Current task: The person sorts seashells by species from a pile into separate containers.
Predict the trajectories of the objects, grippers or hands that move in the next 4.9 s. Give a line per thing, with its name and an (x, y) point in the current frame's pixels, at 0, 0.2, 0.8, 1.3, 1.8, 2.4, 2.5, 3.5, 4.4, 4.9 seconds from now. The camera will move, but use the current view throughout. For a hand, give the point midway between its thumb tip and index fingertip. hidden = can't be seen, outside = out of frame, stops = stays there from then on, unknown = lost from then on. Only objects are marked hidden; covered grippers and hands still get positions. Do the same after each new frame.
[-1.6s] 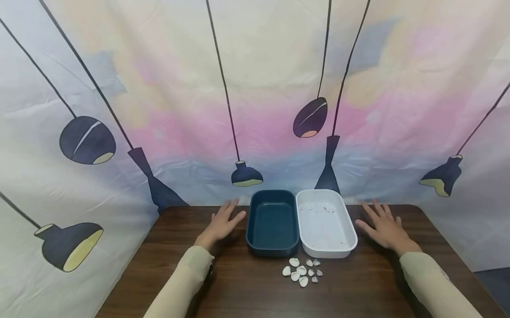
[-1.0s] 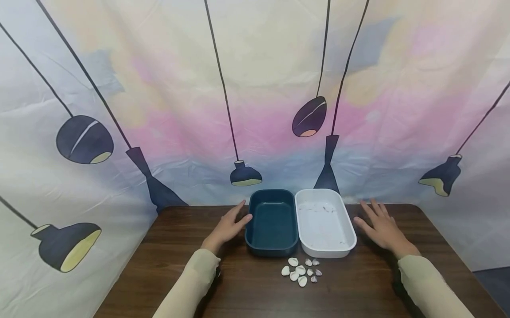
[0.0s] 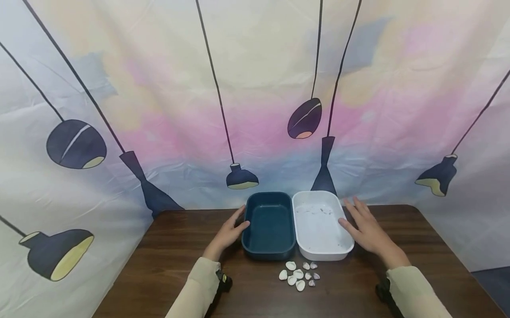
white seashell: (283, 275) (283, 275) (283, 275) (283, 275) (283, 275) (283, 275) (283, 275) hidden (279, 282) (279, 285)
right hand: (337, 210) (333, 211) (322, 213) (308, 223) (299, 232) (281, 247) (278, 251) (270, 286) (275, 292) (275, 295)

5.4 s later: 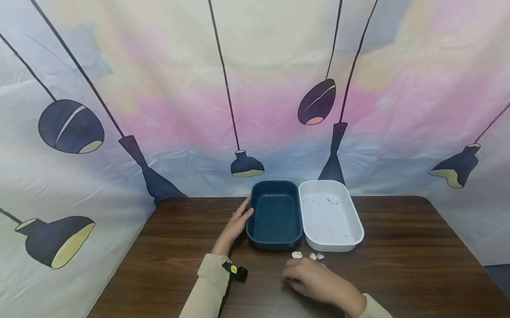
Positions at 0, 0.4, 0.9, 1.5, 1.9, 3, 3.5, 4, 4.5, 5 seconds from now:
white seashell: (286, 269) (287, 263) (288, 255) (281, 231) (279, 225) (271, 226) (268, 221) stops
right hand: (280, 287) (279, 283) (276, 260) (269, 236) (266, 229) (262, 232) (258, 228) (256, 226) (262, 227) (269, 231)

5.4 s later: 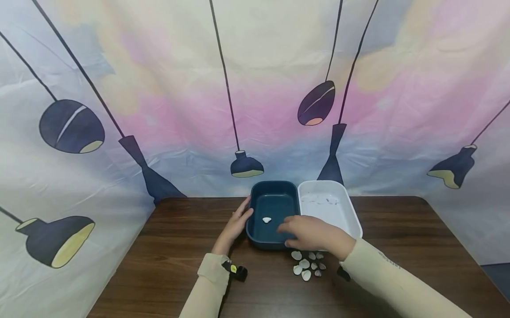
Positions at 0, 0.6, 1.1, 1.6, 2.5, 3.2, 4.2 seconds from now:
white seashell: (297, 269) (297, 269) (297, 269) (297, 270) (298, 270) (299, 256) (292, 238)
right hand: (274, 240) (284, 247) (291, 261) (289, 276) (288, 275) (289, 260) (282, 245)

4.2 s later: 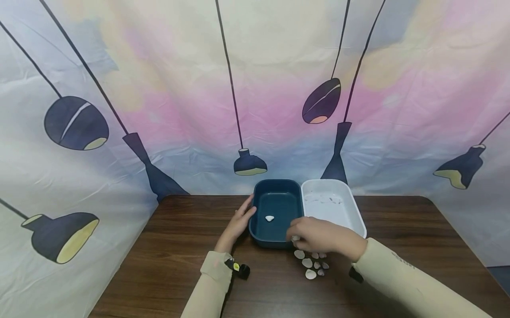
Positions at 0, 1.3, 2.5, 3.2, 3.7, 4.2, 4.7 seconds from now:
white seashell: (296, 238) (284, 222) (281, 223) (282, 219) stops
right hand: (285, 244) (273, 226) (273, 230) (277, 227) (284, 230) (291, 235) (293, 242)

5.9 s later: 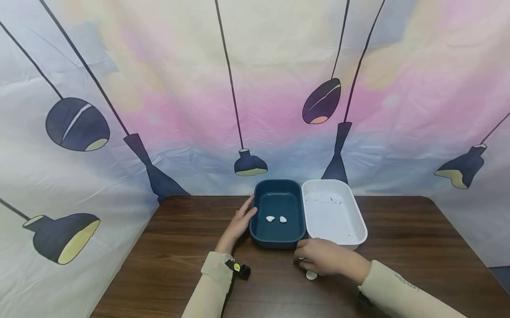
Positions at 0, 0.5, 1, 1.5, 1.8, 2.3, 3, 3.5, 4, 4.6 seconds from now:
white seashell: (300, 257) hidden hidden hidden hidden hidden (299, 249) (296, 238) (291, 231) hidden
right hand: (291, 264) (291, 264) (290, 264) (290, 263) (290, 264) (289, 263) (289, 257) (285, 244) (280, 237) (283, 230)

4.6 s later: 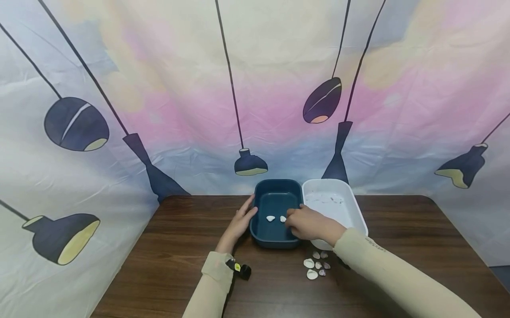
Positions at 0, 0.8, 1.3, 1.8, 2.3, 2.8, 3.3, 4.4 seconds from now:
right hand: (284, 229) (283, 227) (283, 226) (284, 224) (294, 238) (299, 253) (304, 272) (304, 283)

